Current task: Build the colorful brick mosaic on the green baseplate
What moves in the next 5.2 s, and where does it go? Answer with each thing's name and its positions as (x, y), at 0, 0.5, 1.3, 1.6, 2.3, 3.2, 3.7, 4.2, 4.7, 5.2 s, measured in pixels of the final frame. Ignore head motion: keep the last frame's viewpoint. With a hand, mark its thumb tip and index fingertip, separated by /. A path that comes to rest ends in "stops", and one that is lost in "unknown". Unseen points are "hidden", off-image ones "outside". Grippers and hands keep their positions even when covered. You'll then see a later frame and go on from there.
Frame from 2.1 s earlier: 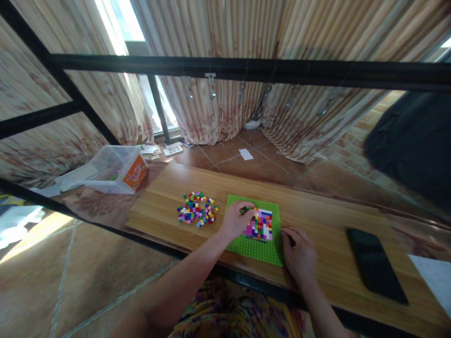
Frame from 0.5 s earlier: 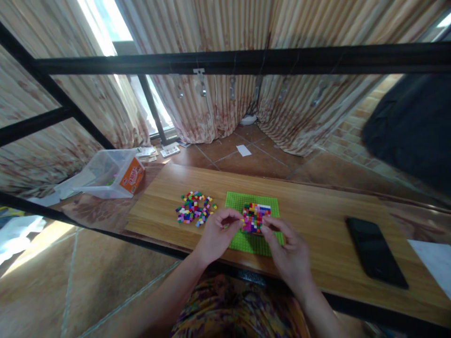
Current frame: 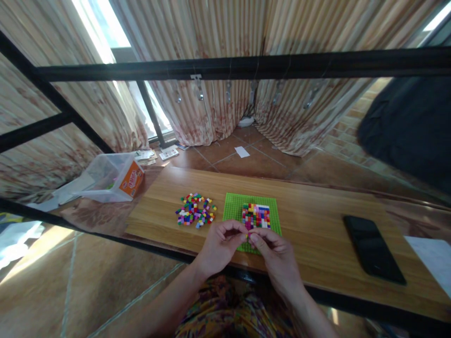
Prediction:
magenta brick: (247, 232) (245, 207) (244, 208) (248, 206) hidden hidden hidden hidden hidden hidden
magenta brick: (250, 233) (292, 230) (293, 232) (295, 233) (279, 226) (250, 222) (244, 210) (245, 206) hidden hidden
left hand: (250, 235)/(249, 236) (243, 210)/(247, 214) (243, 209)/(244, 202) (247, 206)/(248, 204) (245, 206)/(245, 202) (244, 218)/(246, 220) (245, 211)/(245, 212) (248, 210)/(249, 205) (249, 211)/(249, 205) (207, 205)/(207, 205)
right hand: (252, 235)/(248, 237) (292, 232)/(290, 229) (294, 233)/(291, 232) (296, 233)/(295, 231) (280, 229)/(278, 222) (257, 225)/(257, 220) (285, 234)/(285, 230) (288, 234)/(288, 230) (286, 234)/(286, 231) (292, 239)/(293, 236)

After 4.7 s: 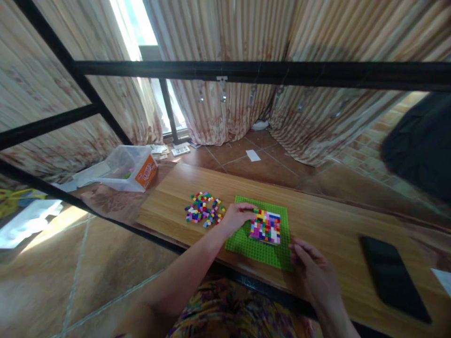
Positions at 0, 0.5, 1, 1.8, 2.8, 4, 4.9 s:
dark purple brick: hidden hidden hidden (253, 272) (272, 262) (280, 224) (279, 224)
dark purple brick: hidden hidden hidden (252, 271) (244, 252) (227, 237) (227, 237)
dark purple brick: hidden hidden hidden (250, 271) (241, 250) (225, 236) (225, 237)
left hand: (259, 216)/(259, 210) (215, 204)/(215, 205) (216, 202)/(218, 202) (254, 272)/(253, 270) (245, 254)/(244, 256) (227, 239)/(229, 240) (227, 239)/(230, 239)
right hand: (296, 246)/(295, 242) (302, 251)/(302, 248) (303, 253)/(302, 250) (255, 273)/(252, 266) (275, 263)/(270, 254) (280, 224)/(280, 222) (280, 224)/(281, 223)

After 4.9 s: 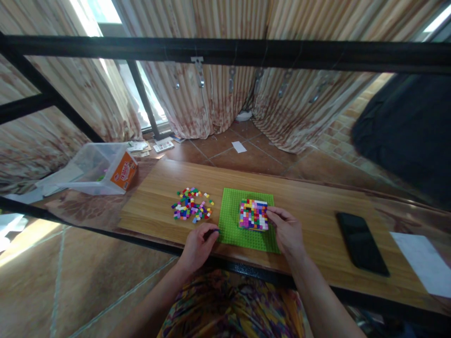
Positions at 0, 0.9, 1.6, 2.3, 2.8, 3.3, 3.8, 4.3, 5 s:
dark purple brick: (217, 231) (216, 233) (240, 231) (262, 211) (263, 211) (264, 211) hidden hidden hidden
dark purple brick: (215, 231) (213, 233) (214, 232) (213, 233) (213, 232) (214, 233) (225, 227) (259, 208) (258, 209)
left hand: (217, 233)/(220, 232) (216, 236)/(216, 237) (215, 233)/(214, 234) (215, 233)/(214, 235) (216, 234)/(215, 236) (217, 234)/(216, 237) (225, 228)/(224, 231) (258, 209)/(258, 211) (259, 211)/(256, 211)
right hand: (267, 212)/(268, 210) (216, 236)/(214, 235) (244, 233)/(240, 228) (264, 213)/(262, 209) (265, 212)/(264, 209) (264, 211)/(264, 210) (286, 219)/(285, 216) (288, 227)/(284, 226) (288, 227)/(284, 226)

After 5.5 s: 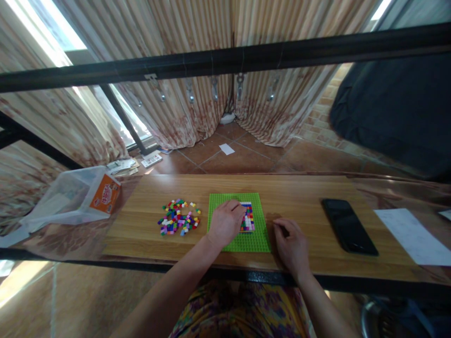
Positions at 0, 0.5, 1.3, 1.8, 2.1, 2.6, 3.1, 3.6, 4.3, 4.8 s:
pink brick: hidden hidden hidden hidden (182, 228) (226, 214) (240, 209) (242, 211) (242, 209) hidden
left hand: (245, 212)/(244, 215) (246, 213)/(246, 216) (192, 226)/(196, 223) (185, 236)/(187, 231) (182, 232)/(188, 228) (222, 218)/(229, 219) (238, 212)/(245, 212) (240, 211)/(242, 210) (240, 212)/(241, 204) (234, 217)/(229, 201)

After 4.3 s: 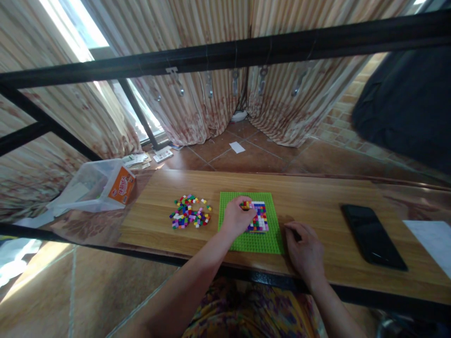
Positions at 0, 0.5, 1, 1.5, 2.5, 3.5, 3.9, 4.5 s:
pale pink brick: hidden hidden hidden (197, 223) (248, 210) (252, 209) (252, 210) hidden
left hand: (252, 212)/(253, 203) (246, 216)/(241, 199) (204, 237)/(207, 228) (198, 229)/(201, 228) (247, 214)/(251, 214) (249, 212)/(250, 205) (249, 212)/(251, 205) (199, 226)/(204, 219)

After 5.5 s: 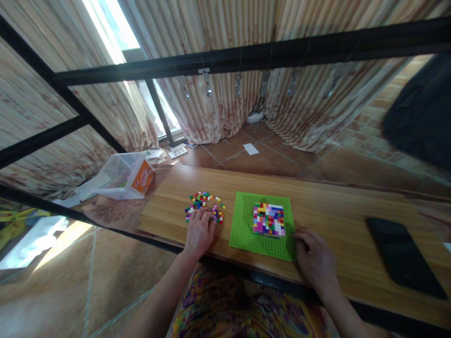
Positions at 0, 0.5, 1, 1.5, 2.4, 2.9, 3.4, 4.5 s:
lavender brick: hidden (221, 219) (260, 236) (259, 238) (249, 243) (263, 214) (265, 214) hidden
left hand: (214, 220)/(216, 219) (221, 221)/(220, 218) (259, 241)/(261, 239) (259, 239)/(257, 236) (217, 228)/(222, 222) (224, 235)/(230, 230) (224, 235)/(230, 232) (214, 232)/(219, 224)
right hand: (299, 241)/(293, 239) (305, 238)/(300, 235) (261, 241)/(259, 237) (264, 241)/(261, 240) (251, 245)/(248, 244) (266, 214)/(266, 213) (268, 215)/(266, 213) unknown

